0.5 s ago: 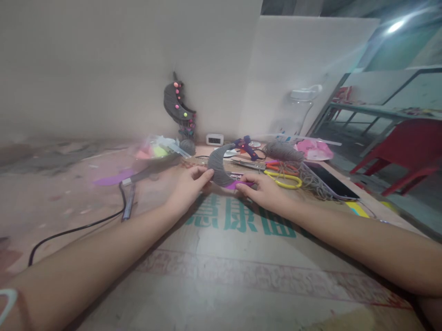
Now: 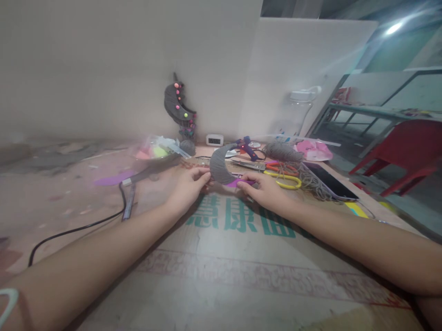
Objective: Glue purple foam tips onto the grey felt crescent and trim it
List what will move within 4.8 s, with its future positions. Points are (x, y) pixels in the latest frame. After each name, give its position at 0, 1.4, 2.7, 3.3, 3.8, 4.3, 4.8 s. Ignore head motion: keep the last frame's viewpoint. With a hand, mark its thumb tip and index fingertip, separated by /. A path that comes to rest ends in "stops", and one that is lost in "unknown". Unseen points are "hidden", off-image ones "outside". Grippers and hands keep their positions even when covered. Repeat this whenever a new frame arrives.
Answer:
left hand: (217, 173)/(216, 175) (201, 164)/(202, 172) (201, 165)/(207, 169) (214, 173)/(215, 178) (202, 166)/(202, 173) (214, 173)/(216, 172) (214, 173)/(214, 177)

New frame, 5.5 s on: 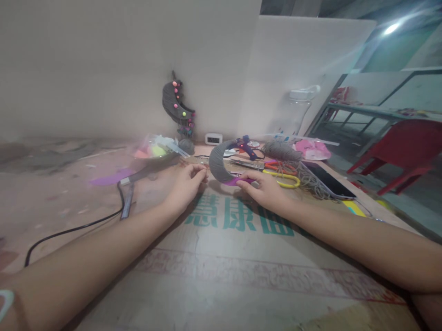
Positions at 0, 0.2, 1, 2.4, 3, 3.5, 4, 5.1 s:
grey yarn-wrapped crescent with purple tip: (217, 164) (217, 163) (211, 170) (214, 172) (213, 168) (210, 164) stops
left hand: (209, 170)/(206, 173) (204, 166)/(203, 171) (215, 172)/(215, 176) (221, 178)/(216, 192) (219, 173)/(215, 185) (214, 171)/(211, 185) stops
right hand: (238, 182)/(236, 185) (238, 182)/(236, 185) (237, 188)/(238, 183) (236, 177)/(238, 193) (231, 191)/(236, 198) (230, 192)/(235, 203) (246, 166)/(244, 168) unknown

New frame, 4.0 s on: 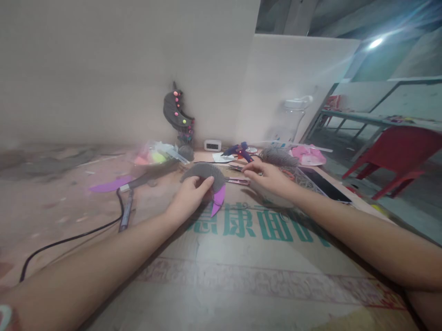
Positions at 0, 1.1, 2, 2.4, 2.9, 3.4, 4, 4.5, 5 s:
blue hot glue gun: (240, 149) hidden (251, 196) (250, 199) (248, 199) (248, 199) (248, 199) (251, 196) (252, 194)

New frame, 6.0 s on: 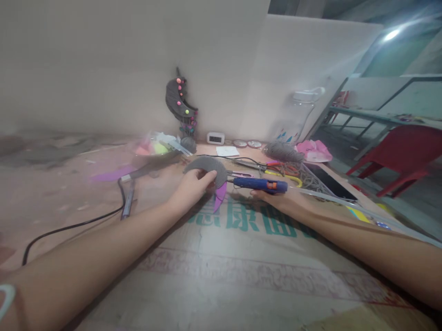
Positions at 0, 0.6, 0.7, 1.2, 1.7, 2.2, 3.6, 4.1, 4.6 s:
blue hot glue gun: (260, 184) (260, 181) (262, 175) (269, 140) (241, 143) stops
right hand: (250, 190)/(256, 190) (253, 187)/(257, 187) (255, 181)/(259, 186) (265, 149)/(263, 156) (242, 150)/(244, 150) (246, 148)/(247, 147) (227, 209)/(229, 199) (233, 196)/(234, 200) (228, 212)/(231, 201)

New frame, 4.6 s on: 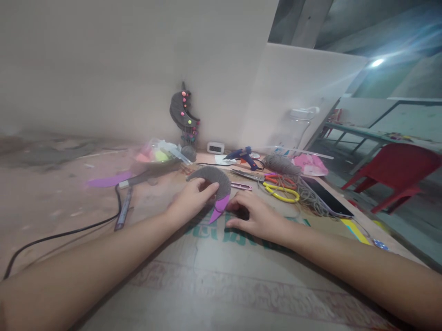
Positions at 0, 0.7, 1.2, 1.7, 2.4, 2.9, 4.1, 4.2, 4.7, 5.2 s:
grey yarn-wrapped crescent with purple tip: (214, 175) (215, 174) (215, 174) (215, 174) (215, 175) (215, 175) (218, 180) (219, 180) (226, 177) (225, 174)
left hand: (220, 183)/(214, 194) (220, 183)/(214, 195) (220, 184)/(214, 195) (220, 183)/(213, 195) (220, 183)/(214, 195) (220, 183)/(214, 194) (224, 189)/(223, 199) (225, 190)/(223, 201) (233, 210)/(230, 198) (228, 207)/(231, 196)
right hand: (226, 224)/(229, 212) (237, 203)/(237, 198) (244, 205)/(255, 210) (230, 208)/(234, 207) (234, 207)/(232, 206) (228, 218)/(227, 211) (236, 197)/(233, 200) (235, 199)/(231, 199) (236, 193)/(238, 199) (236, 198)/(238, 203)

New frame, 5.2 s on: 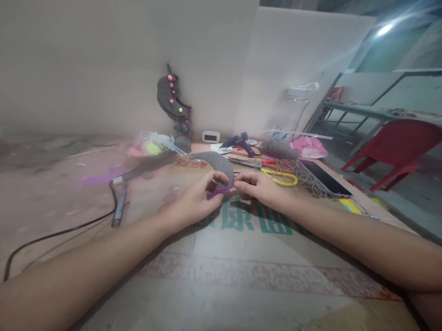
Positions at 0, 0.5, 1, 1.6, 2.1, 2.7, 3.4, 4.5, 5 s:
left hand: (224, 195)/(227, 184) (224, 196)/(227, 185) (225, 189)/(224, 185) (224, 189)/(224, 185) (225, 193)/(225, 192) (221, 193)/(226, 183) (224, 191)/(223, 187) (221, 186)/(224, 186) (221, 185)/(224, 185)
right hand: (232, 185)/(235, 190) (232, 183)/(232, 186) (231, 187)/(234, 189) (228, 194)/(233, 197) (230, 186)/(239, 197) (233, 182)/(241, 195) (230, 195)/(231, 199) (232, 192)/(234, 198) (233, 186)/(233, 193)

